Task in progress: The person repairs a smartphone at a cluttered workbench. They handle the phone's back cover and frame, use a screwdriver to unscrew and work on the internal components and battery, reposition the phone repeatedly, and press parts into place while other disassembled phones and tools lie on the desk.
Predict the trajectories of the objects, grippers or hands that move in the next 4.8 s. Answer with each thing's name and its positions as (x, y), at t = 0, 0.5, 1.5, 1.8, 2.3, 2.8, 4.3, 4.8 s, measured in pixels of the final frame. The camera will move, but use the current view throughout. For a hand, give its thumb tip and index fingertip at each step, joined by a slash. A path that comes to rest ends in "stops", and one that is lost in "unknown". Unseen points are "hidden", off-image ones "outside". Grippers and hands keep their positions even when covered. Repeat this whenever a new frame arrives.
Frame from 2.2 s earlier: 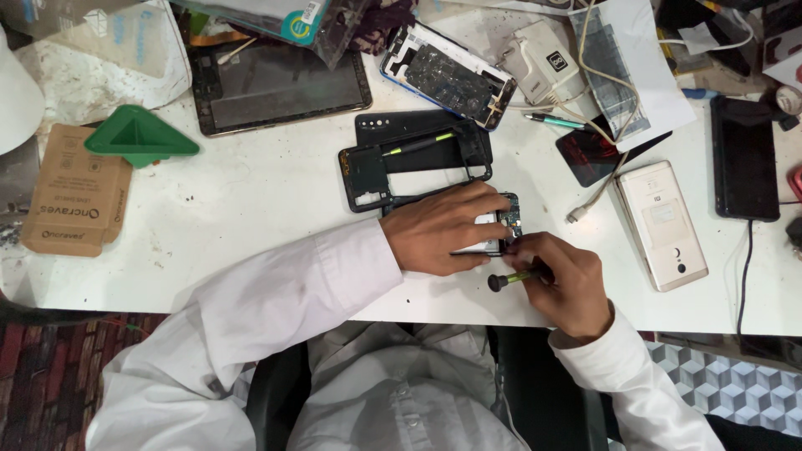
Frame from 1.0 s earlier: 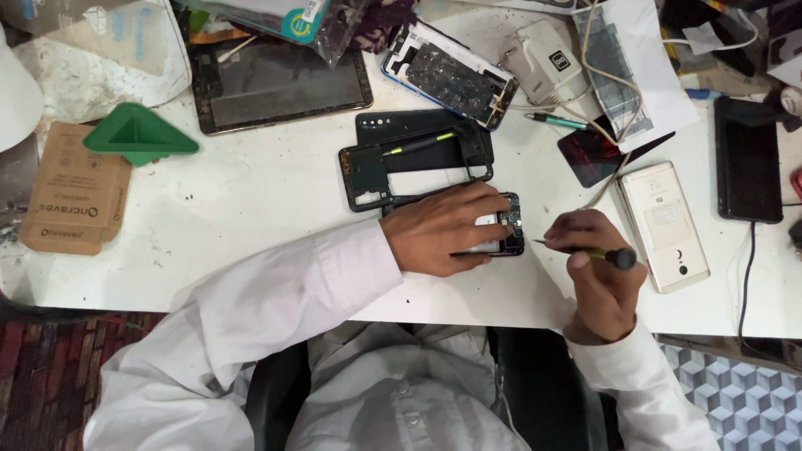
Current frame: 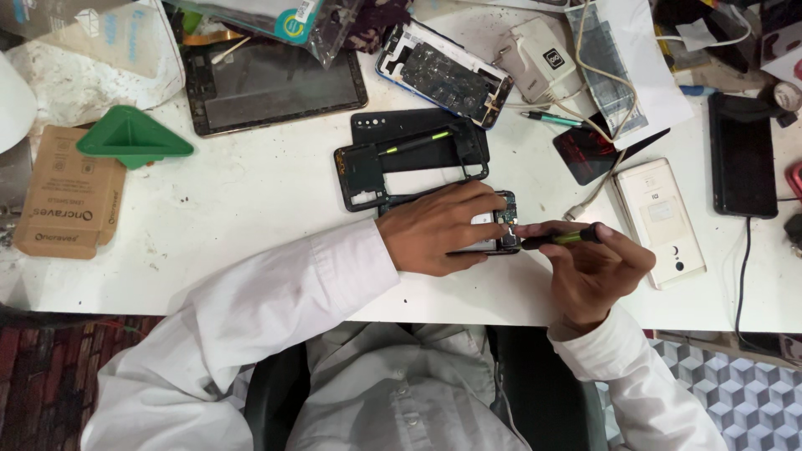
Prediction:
black and green precision screwdriver: (558, 238) (558, 241) (569, 224) (575, 222) (601, 203) stops
left hand: (479, 263)/(504, 233) (481, 262)/(504, 233) (499, 248)/(499, 238) (492, 247)/(499, 241) (340, 158)/(339, 151) (315, 157)/(316, 152) (376, 214)/(371, 138) (374, 215)/(374, 133)
right hand: (547, 243)/(599, 229) (548, 244)/(599, 234) (560, 222)/(626, 216) (569, 221)/(637, 214) (591, 201)/(657, 191) stops

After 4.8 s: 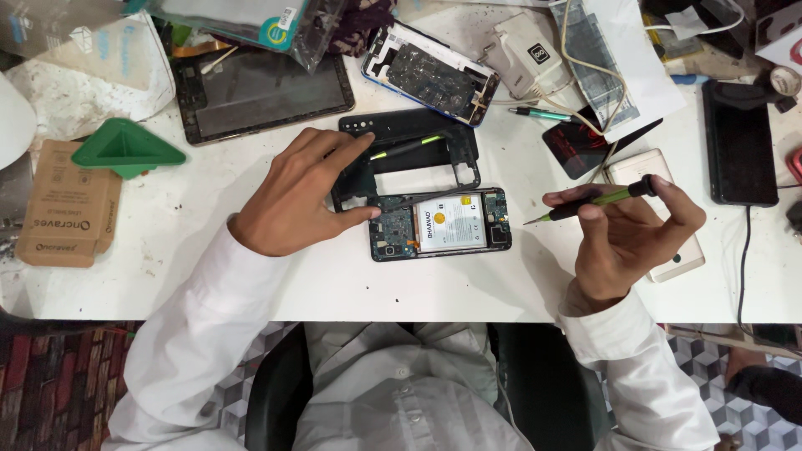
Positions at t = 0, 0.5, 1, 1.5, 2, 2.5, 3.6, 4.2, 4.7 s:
black and green precision screwdriver: (593, 202) (607, 201) (624, 205) (619, 204) (540, 209) (525, 220) (506, 222) (501, 221) (499, 222)
black plastic phone midframe: (405, 170) (435, 193) (452, 219) (443, 220) stops
left hand: (369, 217)/(367, 135) (393, 239)/(394, 152) (414, 261)/(425, 185) (402, 265)/(412, 187) (404, 267)/(414, 189) (384, 266)/(386, 190) (390, 273)/(394, 207) (402, 275)/(390, 210) (431, 270)/(402, 197)
right hand: (587, 200)/(649, 185) (601, 196)/(665, 188) (621, 199)/(689, 191) (614, 199)/(681, 193) (521, 238)/(524, 189) (500, 262)/(497, 187) (478, 261)/(486, 191) (475, 259)/(484, 190) (471, 259)/(482, 191)

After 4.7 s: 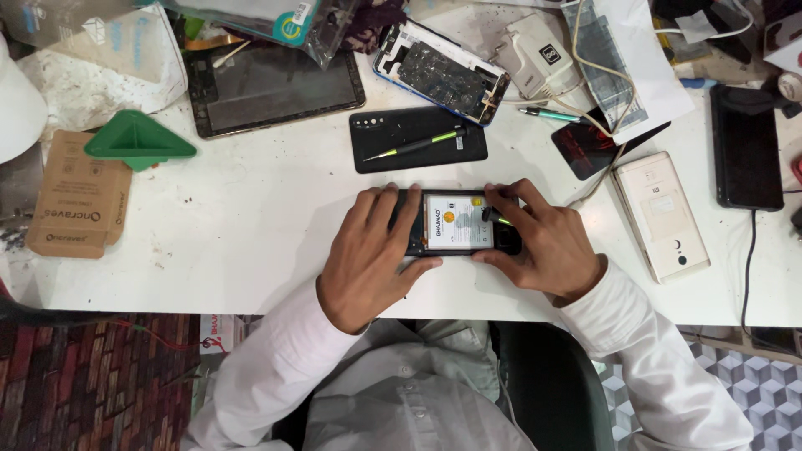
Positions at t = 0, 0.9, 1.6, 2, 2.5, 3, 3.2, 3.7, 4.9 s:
black and green precision screwdriver: (504, 222) (505, 220) (502, 249) (474, 239) (471, 245) (442, 250) stops
left hand: (436, 269)/(408, 195) (426, 261)/(408, 192) (426, 260)/(412, 195) (428, 271)/(416, 195) (412, 263)/(408, 200) stops
right hand: (475, 258)/(488, 191) (477, 261)/(490, 192) (495, 258)/(501, 238) (479, 235)/(480, 211) (473, 243)/(476, 215) (448, 261)/(451, 234) (434, 263)/(461, 234) (428, 258)/(446, 242) (447, 256)/(455, 237)

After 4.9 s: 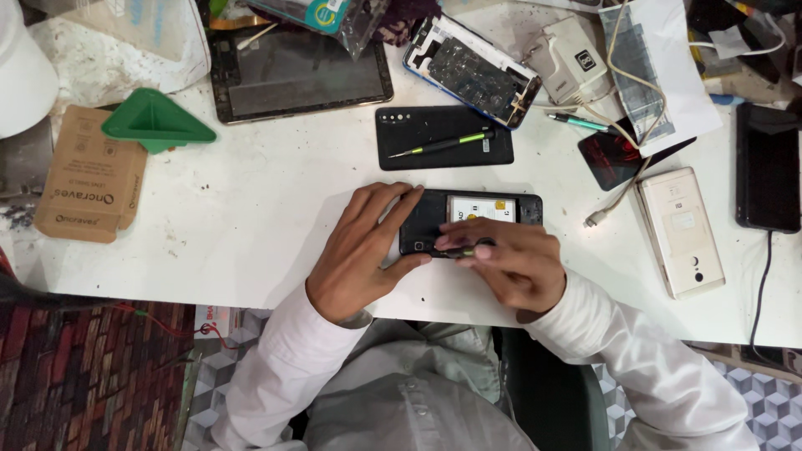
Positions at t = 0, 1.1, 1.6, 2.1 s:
right hand: (460, 258)/(476, 241) (439, 264)/(475, 243) stops

